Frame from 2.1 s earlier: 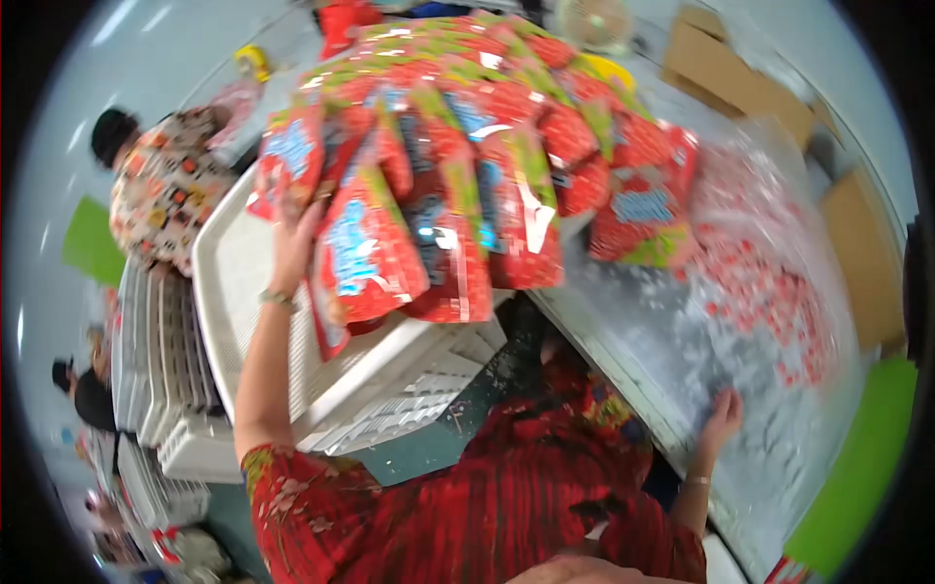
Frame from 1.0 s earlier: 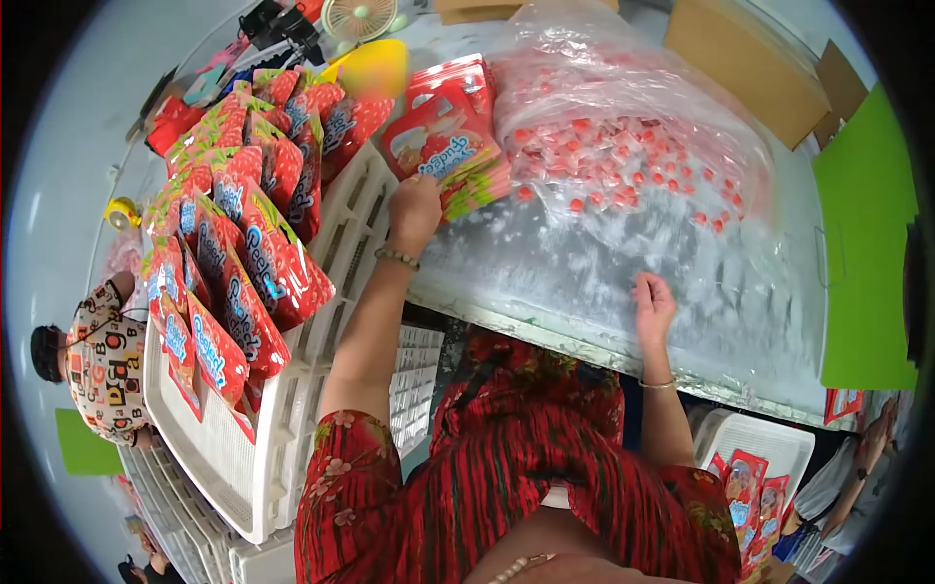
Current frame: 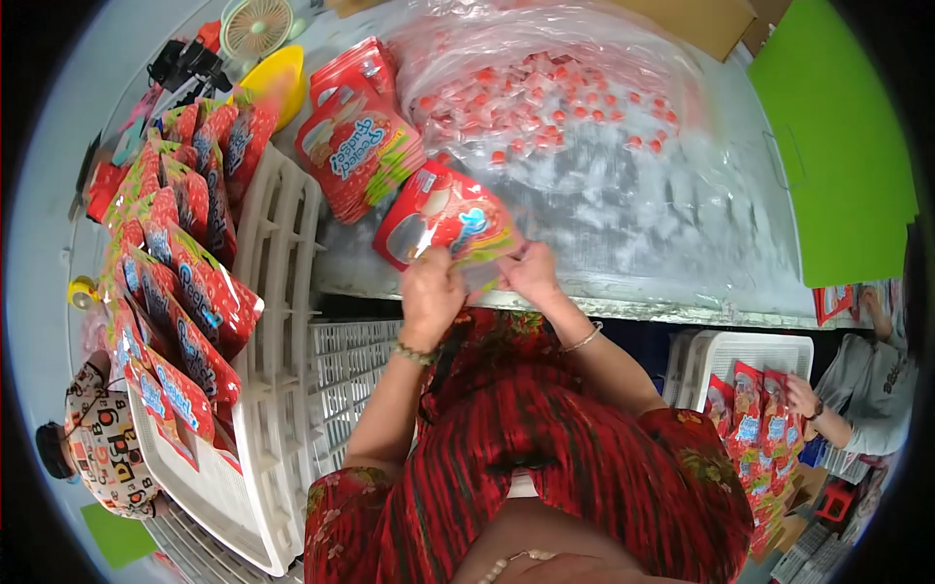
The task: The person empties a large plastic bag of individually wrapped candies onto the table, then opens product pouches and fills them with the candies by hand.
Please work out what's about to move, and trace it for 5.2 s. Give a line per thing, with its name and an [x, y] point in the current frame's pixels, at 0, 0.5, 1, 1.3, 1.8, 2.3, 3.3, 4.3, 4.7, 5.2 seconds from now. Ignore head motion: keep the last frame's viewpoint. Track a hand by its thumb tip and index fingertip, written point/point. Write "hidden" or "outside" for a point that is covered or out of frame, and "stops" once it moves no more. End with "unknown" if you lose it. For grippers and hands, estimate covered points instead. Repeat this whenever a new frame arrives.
red Peeled Fudge pouch: [450, 222] [427, 239] [418, 238] [418, 236] [422, 229] [432, 237] [462, 229] [440, 217] stops
left hand: [454, 271]/[450, 270] [475, 274]/[464, 278] [474, 263]/[460, 273] [473, 262]/[460, 272] [479, 251]/[465, 263] [493, 237]/[489, 243] [502, 285]/[487, 283] [477, 259]/[461, 274] stops
right hand: [490, 256]/[490, 258] [518, 149]/[532, 121] [616, 223]/[624, 190] [604, 210]/[616, 179] [579, 191]/[582, 189] [503, 231]/[505, 225] [493, 129]/[502, 103] [618, 201]/[619, 181] [592, 222]/[594, 197] [644, 237]/[662, 215]

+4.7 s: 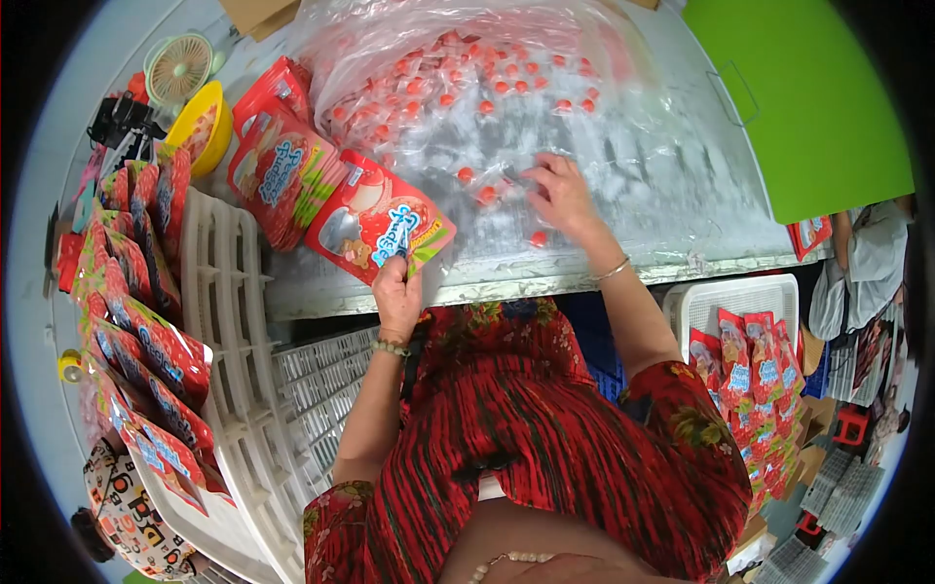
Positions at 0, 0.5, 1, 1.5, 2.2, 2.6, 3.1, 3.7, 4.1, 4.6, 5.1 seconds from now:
red Peeled Fudge pouch: [378, 220] [380, 221] [381, 222] [382, 221] [381, 218] [382, 227] [374, 241] [374, 223] [374, 223] [381, 211] [415, 208]
left hand: [416, 263]/[403, 276] [416, 265]/[403, 275] [419, 265]/[406, 275] [419, 264]/[407, 275] [420, 250]/[409, 262] [427, 218]/[434, 229] [419, 242]/[418, 262] [405, 263]/[399, 273] [408, 259]/[398, 272] [419, 216]/[415, 238] [452, 260]/[442, 266]
right hand: [529, 198]/[526, 172] [584, 204]/[600, 177] [490, 199]/[492, 180] [543, 210]/[553, 179] [569, 200]/[568, 177] [443, 210]/[455, 197] [400, 253]/[398, 248] [465, 120]/[453, 107] [455, 164]/[447, 147] [485, 177]/[484, 173] [423, 246]/[421, 248]

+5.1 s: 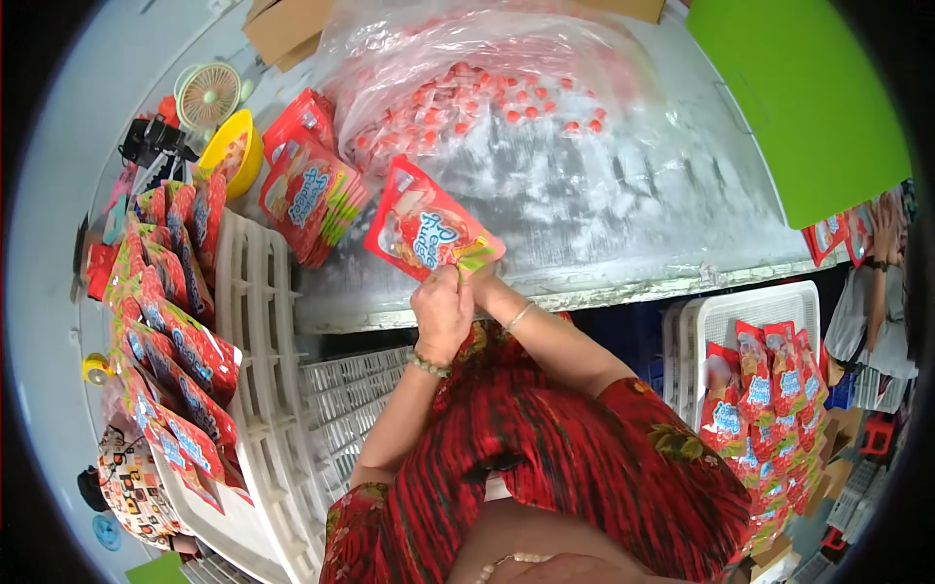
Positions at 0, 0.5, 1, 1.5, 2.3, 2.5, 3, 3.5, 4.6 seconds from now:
red Peeled Fudge pouch: [431, 229] [418, 238] [418, 240] [418, 241] [417, 223] [423, 235] [403, 214] [399, 227] [425, 256]
left hand: [465, 277]/[456, 283] [459, 287]/[449, 295] [466, 293]/[453, 298] [465, 292]/[453, 296] [459, 236]/[455, 253] [476, 244]/[471, 262] [385, 208]/[412, 232] [365, 231]/[370, 205] [399, 266]/[401, 258]
right hand: [440, 265]/[438, 267] [529, 115]/[532, 103] [507, 138]/[511, 129] [485, 125]/[492, 109] [472, 242]/[470, 246] [467, 224]/[457, 225] [413, 236]/[413, 230] [441, 249]/[442, 235] [448, 255]/[456, 250]

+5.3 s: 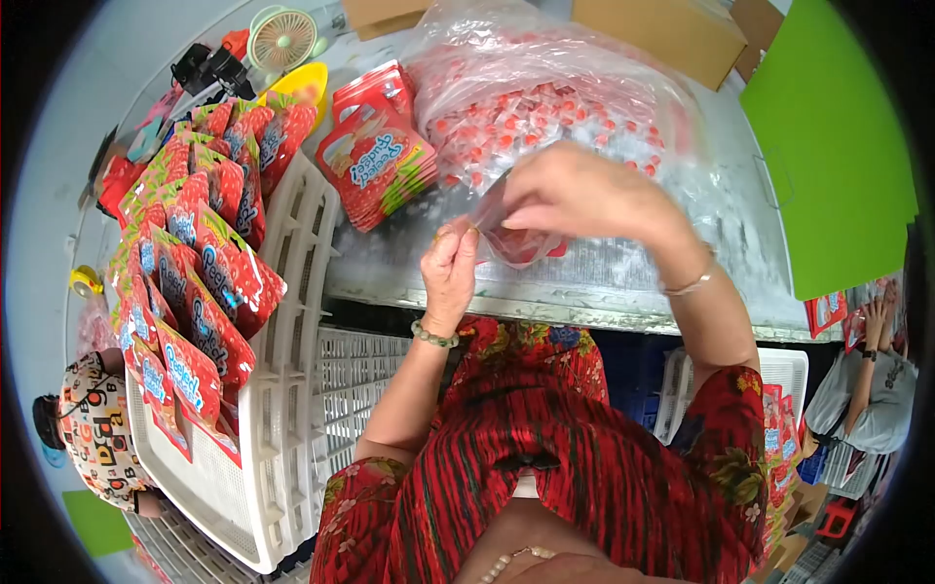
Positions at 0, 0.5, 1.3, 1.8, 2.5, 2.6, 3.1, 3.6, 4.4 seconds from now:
red Peeled Fudge pouch: [514, 234] [516, 232] [511, 271] [527, 260] [295, 240] [373, 404] [412, 383] [425, 349] [425, 349]
left hand: [472, 234]/[471, 230] [476, 255]/[469, 239] [484, 266]/[480, 259] [473, 222]/[461, 213] [117, 415]/[86, 398] [113, 419]/[92, 404] [423, 376]/[420, 368] [420, 411]/[421, 411] [405, 390]/[405, 391]
right hand: [523, 234]/[521, 206] [567, 233]/[576, 222] [547, 258]/[548, 254] [568, 236]/[577, 233] [495, 56]/[281, 12] [265, 189]/[266, 115] [449, 337]/[443, 325] [508, 269]/[507, 259] [492, 276]/[491, 262]

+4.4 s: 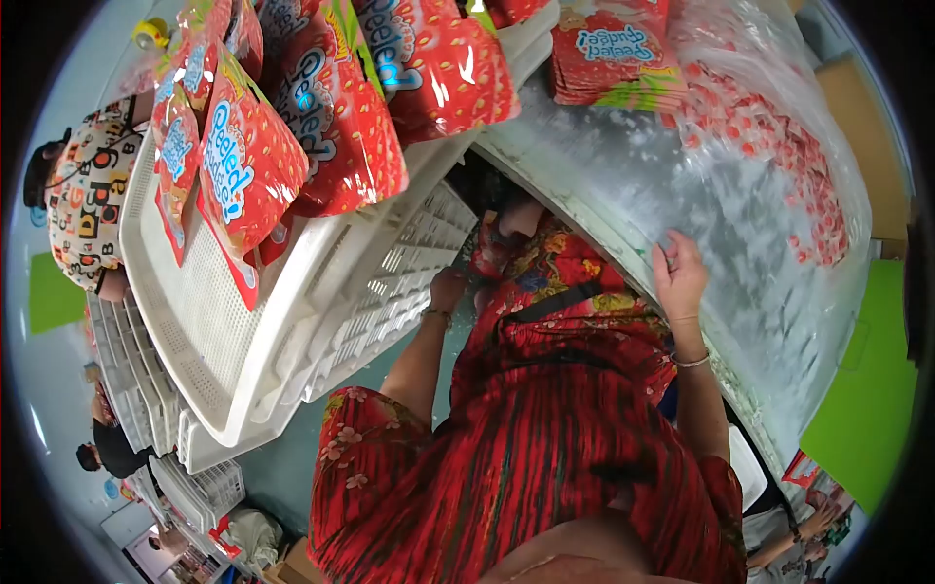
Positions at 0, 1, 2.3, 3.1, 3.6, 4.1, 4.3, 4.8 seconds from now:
left hand: [462, 276]/[460, 276] [518, 256]/[512, 250] [473, 357]/[469, 356] [479, 375]/[475, 376] [503, 340]/[500, 341] [494, 260]/[496, 262] [491, 262]/[489, 263] [513, 258]/[507, 260]
right hand: [662, 246]/[670, 233] [636, 273]/[649, 227] [644, 274]/[657, 226] [628, 269]/[637, 223] [624, 271]/[631, 223] [626, 296]/[629, 247] [637, 298]/[632, 250] [640, 308]/[645, 254]

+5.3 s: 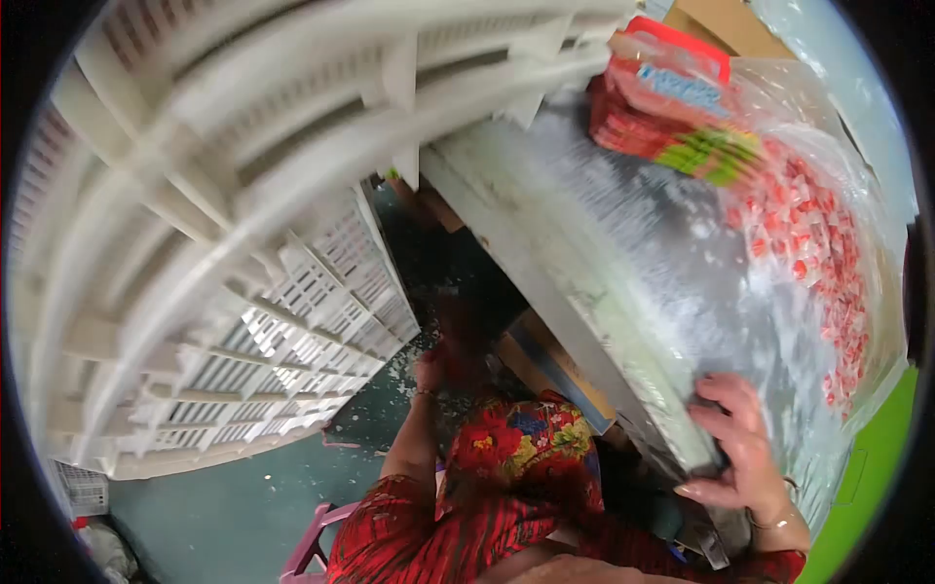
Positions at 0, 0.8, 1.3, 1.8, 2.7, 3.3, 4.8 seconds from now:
red Peeled Fudge pouch: [456, 343] hidden hidden hidden [125, 41] hidden hidden
large clear plastic bag of candies: [804, 241] [804, 241] [804, 241] [804, 241] [804, 241] [804, 241] [805, 289]
pink plastic stool with blue cushion: [316, 543] [316, 543] [316, 543] hidden hidden outside hidden
left hand: [441, 355]/[441, 349] [320, 536]/[321, 520] unknown
right hand: [675, 491]/[695, 416] [722, 459]/[716, 407] unknown

